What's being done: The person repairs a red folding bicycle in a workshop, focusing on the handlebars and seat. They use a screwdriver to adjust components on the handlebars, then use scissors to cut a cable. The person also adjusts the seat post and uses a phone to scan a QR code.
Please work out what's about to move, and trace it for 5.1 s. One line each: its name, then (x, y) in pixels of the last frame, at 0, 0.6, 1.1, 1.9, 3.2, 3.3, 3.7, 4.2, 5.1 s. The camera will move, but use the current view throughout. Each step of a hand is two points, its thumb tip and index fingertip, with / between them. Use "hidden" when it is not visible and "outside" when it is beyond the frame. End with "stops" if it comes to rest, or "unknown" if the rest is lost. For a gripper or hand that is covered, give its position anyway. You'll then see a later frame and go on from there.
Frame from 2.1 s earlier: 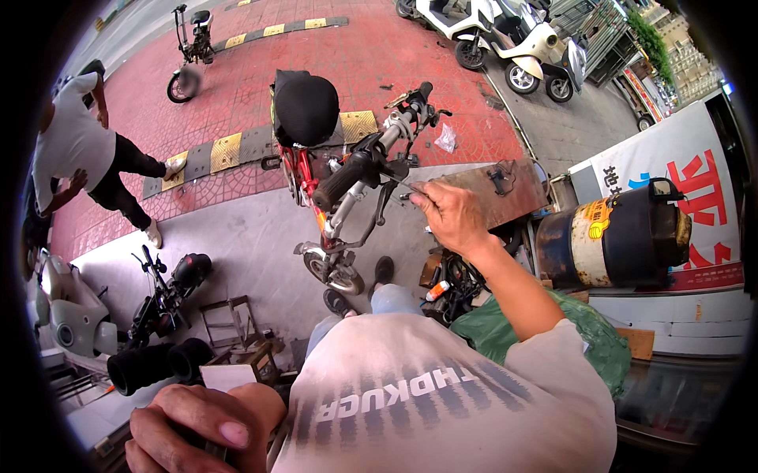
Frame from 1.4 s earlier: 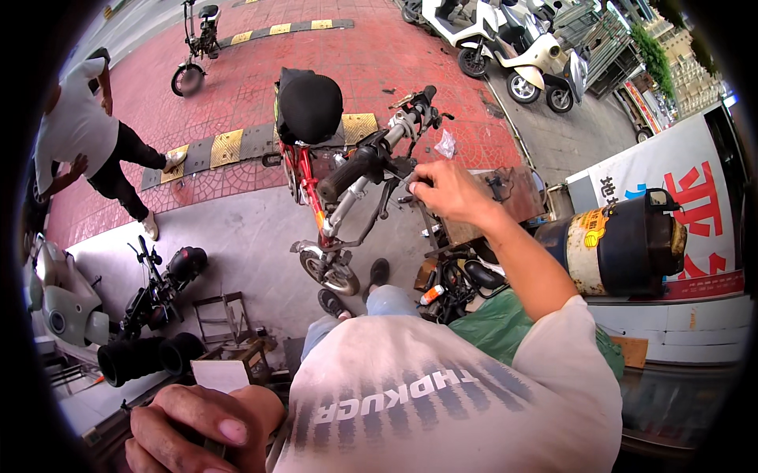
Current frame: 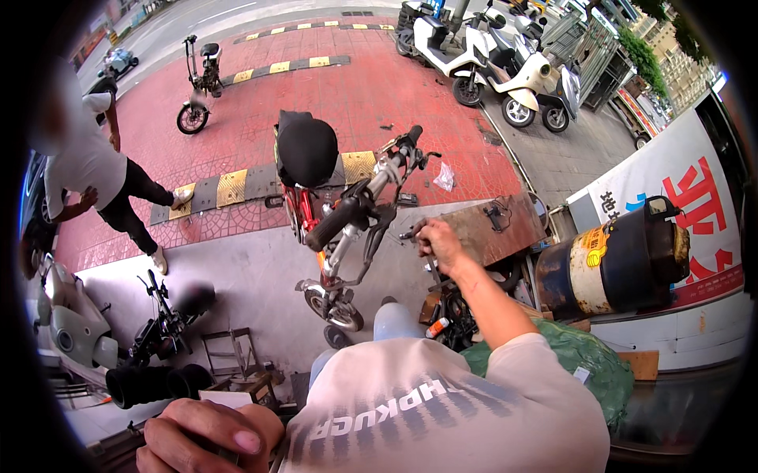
left hand: outside outside/(526, 409) (603, 400)/(588, 353) (548, 441)/(544, 395) outside/(490, 452) outside/(494, 448) (502, 468)/(516, 430) (536, 395)/(540, 342) (505, 298)/(515, 233)
right hand: (419, 233)/(415, 233) (382, 228)/(376, 217) (374, 225)/(380, 219) (389, 222)/(386, 210) (393, 226)/(386, 218) (393, 225)/(386, 216) (393, 230)/(389, 224) stops

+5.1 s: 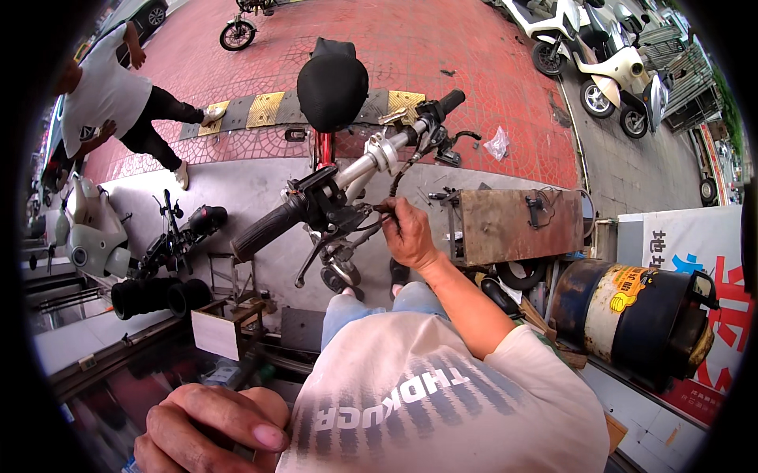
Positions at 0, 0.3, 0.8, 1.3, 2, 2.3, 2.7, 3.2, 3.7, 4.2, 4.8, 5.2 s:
right hand: (388, 215)/(387, 206) (383, 212)/(383, 201) (380, 215)/(388, 204) (384, 213)/(384, 203) (381, 215)/(381, 201) (397, 208)/(401, 196) (388, 213)/(394, 203) (385, 211)/(392, 202) (384, 211)/(388, 196) (371, 209)/(382, 198) (403, 195)/(405, 185) (375, 206)/(375, 188)

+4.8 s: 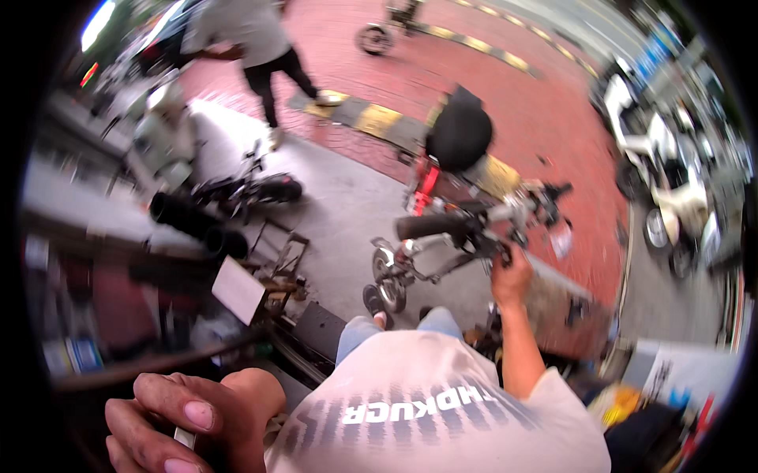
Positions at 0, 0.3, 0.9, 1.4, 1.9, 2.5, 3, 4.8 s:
right hand: (499, 248)/(502, 241) (470, 249)/(475, 234) (472, 228)/(474, 219) (492, 239)/(500, 222) (500, 239)/(501, 225) (489, 244)/(492, 227) (475, 237)/(477, 231) (501, 218)/(499, 207)

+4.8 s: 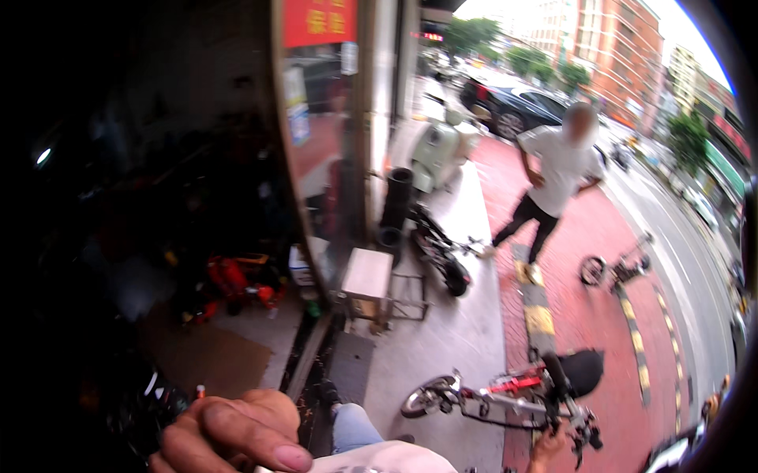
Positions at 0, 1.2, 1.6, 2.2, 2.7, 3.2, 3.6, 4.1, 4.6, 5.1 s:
left hand: outside outside outside (486, 462)/(516, 458) (469, 458)/(515, 454) (448, 439)/(495, 440) (442, 443)/(487, 441) (366, 433)/(367, 417) (413, 450)/(437, 443) (408, 441)/(423, 437)
right hand: (550, 432)/(556, 426) (527, 427)/(538, 425) (528, 424)/(543, 422) (531, 435)/(541, 429) (541, 431)/(550, 423) (536, 433)/(548, 418) (526, 431)/(542, 422) (532, 436)/(546, 429) (545, 428)/(550, 425) (538, 434)/(550, 423)

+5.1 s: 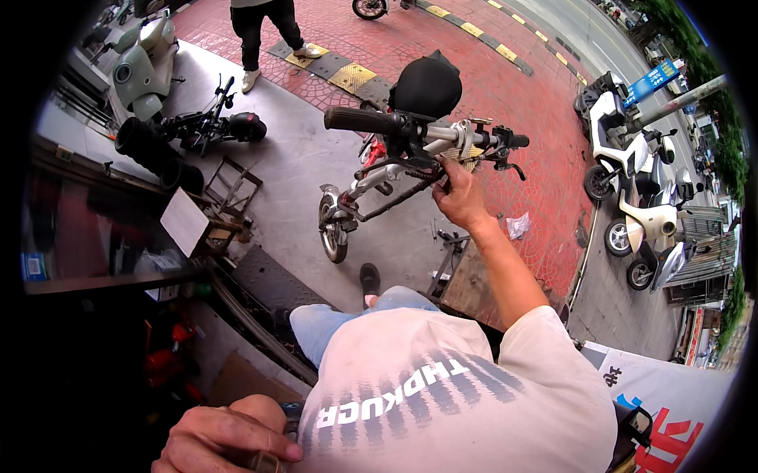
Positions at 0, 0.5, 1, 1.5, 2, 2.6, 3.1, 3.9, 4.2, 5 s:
thin metal screwdriver: hidden hidden hidden hidden hidden (434, 195) (437, 214) (468, 271) (474, 284) (436, 206)
right hand: (441, 182)/(439, 161) (424, 187)/(426, 176) (465, 240)/(466, 247) (462, 302)/(464, 309) (449, 303)/(445, 310) (426, 197)/(423, 196) (410, 205)/(400, 203) (480, 292)/(412, 302) (463, 322)/(415, 334) (431, 205)/(428, 199)

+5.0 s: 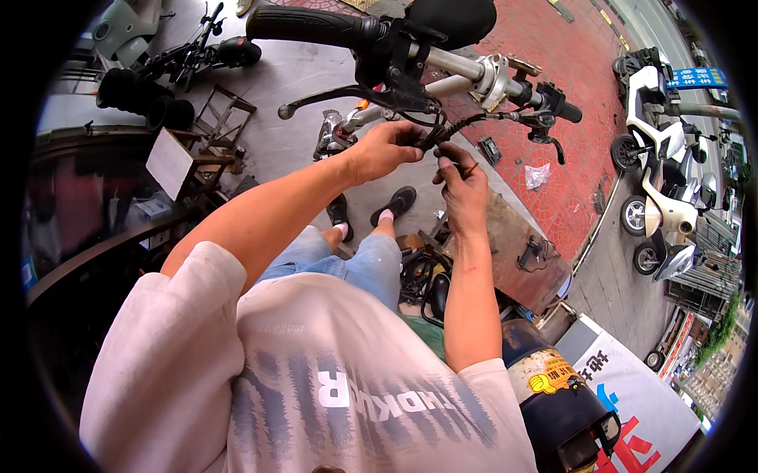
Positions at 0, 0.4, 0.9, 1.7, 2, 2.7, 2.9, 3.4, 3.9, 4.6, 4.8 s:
thin metal screwdriver: (449, 162) (436, 164) (430, 166) (422, 166) (419, 171) (416, 165) (406, 170) (418, 159) (401, 182) (422, 166) (414, 171)
left hand: (420, 155)/(427, 141) (409, 150)/(420, 142) (405, 148)/(415, 140) (396, 141)/(406, 142) (403, 144)/(412, 150) (403, 152)/(415, 148) (399, 159)/(410, 145) (411, 138)/(417, 138) (396, 158)/(413, 147) (407, 159)/(400, 145) (405, 150)/(400, 141)
right hand: (442, 160)/(440, 151) (423, 159)/(427, 149) (413, 156)/(423, 152) (405, 156)/(413, 155) (412, 161)/(418, 160) (412, 170)/(422, 171) (396, 175)/(404, 174) (409, 158)/(414, 135) (394, 195)/(405, 170) (413, 182)/(412, 172) (421, 175)/(415, 166)

